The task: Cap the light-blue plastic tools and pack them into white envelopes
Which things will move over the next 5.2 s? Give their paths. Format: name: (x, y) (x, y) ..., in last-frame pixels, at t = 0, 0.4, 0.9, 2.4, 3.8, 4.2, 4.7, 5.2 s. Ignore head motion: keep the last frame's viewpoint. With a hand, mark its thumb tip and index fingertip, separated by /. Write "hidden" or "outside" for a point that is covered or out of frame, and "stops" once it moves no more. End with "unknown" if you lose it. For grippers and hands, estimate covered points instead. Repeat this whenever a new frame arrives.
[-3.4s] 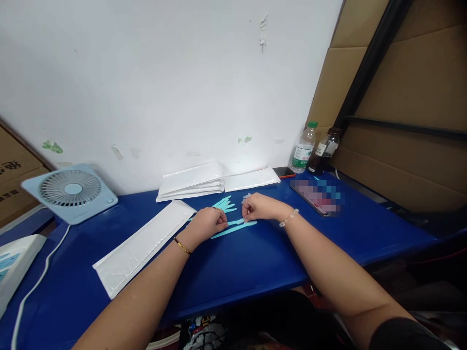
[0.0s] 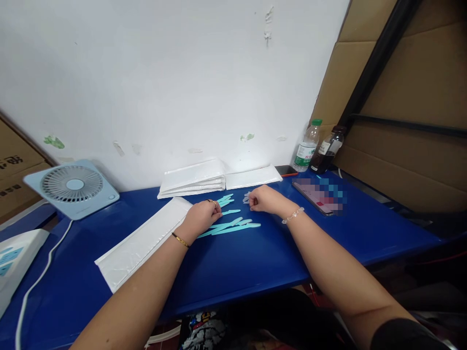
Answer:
clear plastic cap: (248, 202) (246, 201) (238, 213) (244, 213) hidden hidden hidden hidden
clear plastic cap: hidden hidden hidden (244, 189) (237, 208) (233, 209) hidden hidden
left hand: (221, 215)/(219, 216) (220, 215)/(219, 216) (225, 216)/(222, 218) (219, 197)/(218, 207) (219, 211)/(217, 216) (223, 213)/(222, 214) (217, 207)/(217, 203) (216, 205)/(215, 210)
right hand: (254, 209)/(254, 210) (251, 203)/(251, 204) (242, 215)/(242, 214) (248, 190)/(246, 191) (242, 206)/(242, 207) (237, 210)/(236, 210) (257, 192)/(256, 192) (247, 200)/(246, 202)

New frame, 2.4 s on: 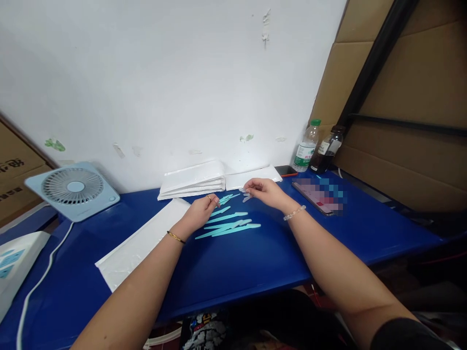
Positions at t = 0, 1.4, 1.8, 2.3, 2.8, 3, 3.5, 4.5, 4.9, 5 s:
clear plastic cap: (243, 190) (237, 208) (232, 210) hidden hidden hidden hidden hidden hidden hidden
clear plastic cap: hidden hidden hidden hidden (241, 200) (238, 202) (235, 204) (233, 207) hidden hidden
left hand: (218, 198)/(218, 208) (218, 212)/(216, 217) (223, 214)/(221, 215) (216, 208)/(216, 204) (216, 206)/(215, 211) (217, 206)/(216, 211) (217, 206)/(217, 211) (220, 208)/(220, 213) (222, 214)/(223, 215) (219, 209)/(219, 209)
right hand: (247, 191)/(245, 191) (242, 207)/(241, 208) (236, 210)/(235, 211) (257, 192)/(255, 193) (246, 201)/(245, 202) (243, 201)/(240, 203) (241, 202)/(238, 204) (238, 205)/(235, 208) (244, 186)/(238, 185) (245, 186)/(239, 185)

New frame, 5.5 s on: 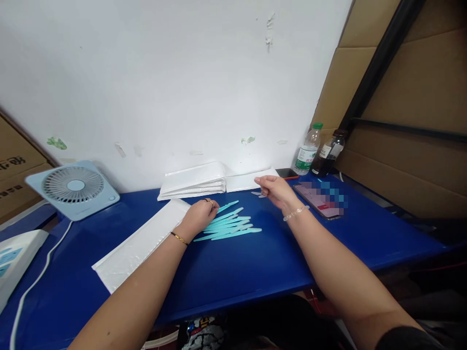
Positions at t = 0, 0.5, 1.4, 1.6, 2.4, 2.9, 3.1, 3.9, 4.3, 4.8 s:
clear plastic cap: (262, 196) (262, 197) (241, 194) (240, 194) (235, 199) hidden hidden hidden hidden hidden
clear plastic cap: (255, 193) (255, 193) hidden hidden hidden (254, 194) (254, 197) (244, 190) (243, 196) (237, 202)
left hand: (216, 209)/(218, 212) (218, 207)/(220, 210) (222, 206)/(221, 203) (222, 206)/(220, 204) (222, 207)/(221, 205) (218, 213)/(217, 210) (219, 214)/(217, 217) (217, 206)/(215, 212) (217, 206)/(216, 211) (221, 208)/(219, 208)
right hand: (254, 182)/(257, 186) (266, 200)/(264, 200) (244, 191)/(247, 191) (243, 191)/(246, 191) (237, 196)/(241, 198) (258, 195)/(257, 195) (258, 201)/(255, 199) (247, 191)/(248, 187) (244, 190)/(247, 194) (237, 199)/(239, 203)

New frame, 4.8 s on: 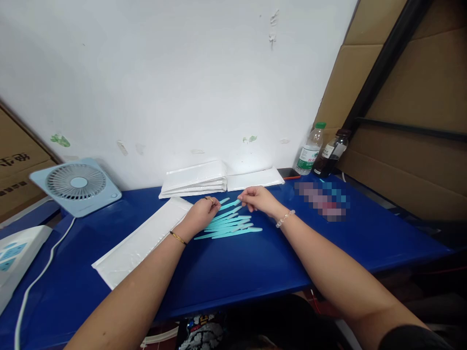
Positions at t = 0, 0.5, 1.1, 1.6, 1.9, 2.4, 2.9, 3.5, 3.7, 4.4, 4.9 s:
white padded envelope: (141, 243) (141, 243) (141, 243) (141, 243) (149, 236) (186, 234) (184, 229) (190, 204) (171, 202) (219, 206) (218, 207)
bunch of light-blue plastic tools: hidden (229, 218) (230, 212) (226, 219) (235, 202) (251, 184) (241, 210) (220, 183) (195, 162) hidden hidden
left hand: (221, 207)/(220, 207) (221, 226)/(224, 221) (224, 221)/(225, 214) (223, 227)/(220, 186) (177, 222)/(165, 203) (212, 247)/(211, 209) (204, 234)/(211, 215) (211, 206)/(206, 180) (196, 191)/(178, 165) (224, 223)/(222, 185) (188, 212)/(193, 206)
right hand: (237, 198)/(240, 202) (236, 227)/(230, 217) (232, 199)/(227, 189) (234, 219)/(232, 216) (244, 208)/(246, 205) (256, 191)/(260, 193) (253, 212)/(254, 211) (221, 171)/(203, 164) (233, 165)/(215, 124) (234, 203)/(239, 170) (247, 186)/(243, 187)

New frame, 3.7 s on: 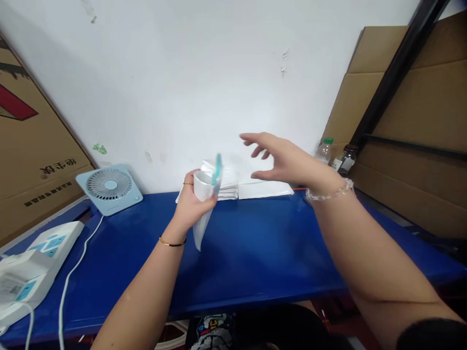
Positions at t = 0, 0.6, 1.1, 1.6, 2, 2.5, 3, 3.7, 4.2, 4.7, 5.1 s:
white padded envelope: (204, 202) (238, 210) (236, 210) (217, 181) (215, 186) (213, 178) stops
white padded envelope: (265, 190) (265, 190) (265, 190) (265, 190) (272, 187) (276, 189) (274, 189) (259, 206) (243, 209) (229, 200) (217, 200)
left hand: (216, 196)/(202, 173) (238, 227)/(236, 192) (206, 215)/(209, 210) (194, 181)/(193, 182) (220, 200)/(208, 175) (221, 190)/(220, 174) (212, 180)/(219, 171) (246, 226)/(243, 184) (231, 224)/(240, 197) (215, 211)/(232, 191) (202, 208)/(221, 192)
right hand: (252, 175)/(239, 141) (249, 209)/(253, 179) (260, 194)/(256, 195) (277, 185)/(279, 181) (286, 188)/(288, 188) (288, 191)/(289, 186) (287, 190)/(289, 185) (271, 211)/(263, 200) (260, 205)/(265, 204) (263, 201)/(266, 206) (262, 202)/(265, 206)

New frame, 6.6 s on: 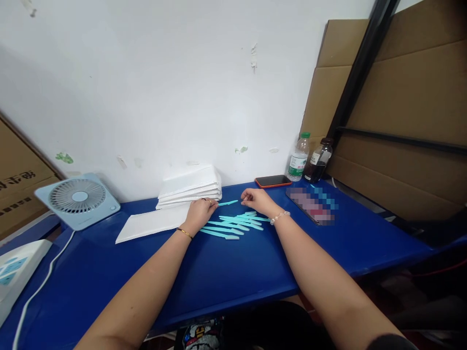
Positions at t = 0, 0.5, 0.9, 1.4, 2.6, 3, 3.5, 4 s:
light-blue plastic tool: hidden (259, 221) (259, 221) (259, 221) (259, 221) (256, 231) (229, 217) (221, 214)
left hand: (218, 205)/(218, 208) (224, 211)/(225, 208) (223, 212)/(223, 213) (216, 211)/(218, 206) (214, 212)/(215, 209) (214, 215)/(217, 212) (223, 212)/(223, 218) (215, 210)/(214, 213)
right hand: (243, 204)/(242, 201) (249, 215)/(248, 215) (243, 209)/(243, 210) (253, 211)/(251, 210) (255, 205)/(253, 204) (277, 228)/(271, 223) (245, 213)/(246, 211) (246, 208)/(247, 206)

